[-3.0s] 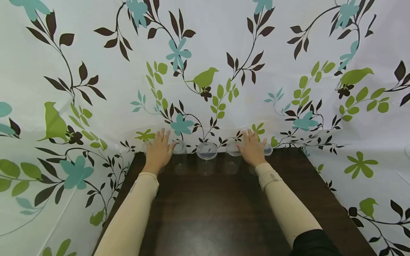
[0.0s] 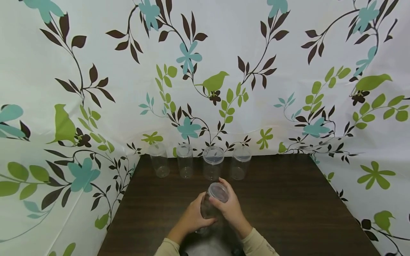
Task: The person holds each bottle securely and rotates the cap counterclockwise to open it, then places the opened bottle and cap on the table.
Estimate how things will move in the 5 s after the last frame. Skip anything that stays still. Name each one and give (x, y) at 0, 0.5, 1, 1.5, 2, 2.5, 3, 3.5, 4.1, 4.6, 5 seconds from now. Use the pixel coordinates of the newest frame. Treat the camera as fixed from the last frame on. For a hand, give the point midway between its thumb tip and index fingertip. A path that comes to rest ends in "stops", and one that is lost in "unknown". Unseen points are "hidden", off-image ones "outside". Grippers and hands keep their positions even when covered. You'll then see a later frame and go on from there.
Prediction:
small translucent round lid: (218, 193) (216, 194) (214, 193) (208, 188) (208, 189) (210, 193) (206, 190) (206, 190) (210, 194) (210, 192) (208, 191)
left hand: (212, 209) (212, 212) (210, 211) (204, 204) (206, 205) (207, 210) (204, 207) (203, 207) (207, 210) (206, 209) (204, 208)

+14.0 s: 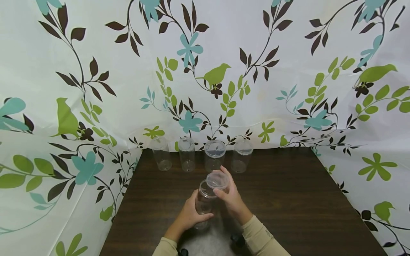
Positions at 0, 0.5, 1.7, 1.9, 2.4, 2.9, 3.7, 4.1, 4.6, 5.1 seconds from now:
slim clear plastic jar: (205, 202) (205, 202) (203, 200) (203, 200) (202, 199) (203, 199) (203, 199) (203, 196) (203, 193) (204, 192)
small translucent round lid: (217, 180) (224, 177) (235, 181) (238, 183) (243, 192) stops
left hand: (207, 204) (207, 204) (200, 196) (200, 196) (201, 197) (202, 197) (202, 199) (201, 200) (199, 196) (199, 195)
right hand: (216, 180) (225, 181) (236, 182) (240, 184) (244, 194) stops

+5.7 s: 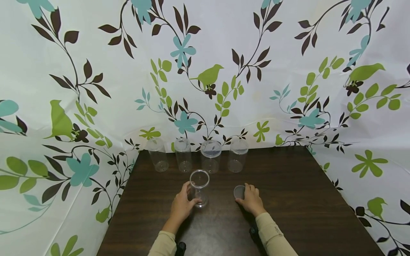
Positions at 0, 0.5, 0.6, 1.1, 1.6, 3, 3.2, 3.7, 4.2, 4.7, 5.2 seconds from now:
slim clear plastic jar: (200, 189) (202, 187) (201, 185) (195, 184) (183, 183) (189, 180) (185, 183) stops
wider clear plastic jar: (237, 157) (237, 157) (237, 157) (237, 157) (237, 157) (237, 162) (235, 166) (226, 187) (219, 198) (212, 206) (210, 205)
wider translucent round lid: (239, 146) (239, 146) (239, 146) (239, 146) (239, 146) (239, 149) (237, 151) (227, 168) (218, 181) (206, 191) (200, 193)
left hand: (195, 194) (194, 193) (194, 193) (193, 193) (193, 193) (192, 192) (190, 190) (190, 200) (195, 204) (197, 207) (194, 198)
right hand: (241, 194) (241, 194) (240, 194) (240, 193) (241, 165) (239, 164) (238, 166) (228, 187) (221, 198) (215, 207) (212, 208)

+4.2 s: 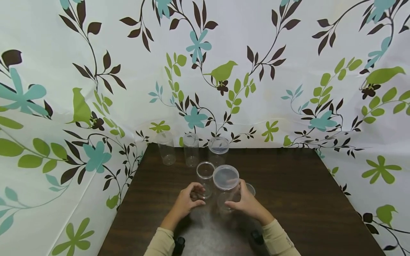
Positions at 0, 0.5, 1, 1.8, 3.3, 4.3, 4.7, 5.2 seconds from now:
wider clear plastic jar: (226, 193) (218, 201) (217, 200) (214, 196) (215, 204) (215, 198) (213, 205) (213, 204)
wider translucent round lid: (226, 177) (213, 186) (208, 187) (203, 185) (206, 187) (208, 184) (205, 188) (207, 189)
left hand: (202, 198) (204, 201) (201, 192) (204, 185) (208, 188) (208, 185) (204, 189) (208, 189)
right hand: (228, 194) (221, 202) (219, 203) (211, 202) (211, 204) (212, 201) (209, 206) (210, 205)

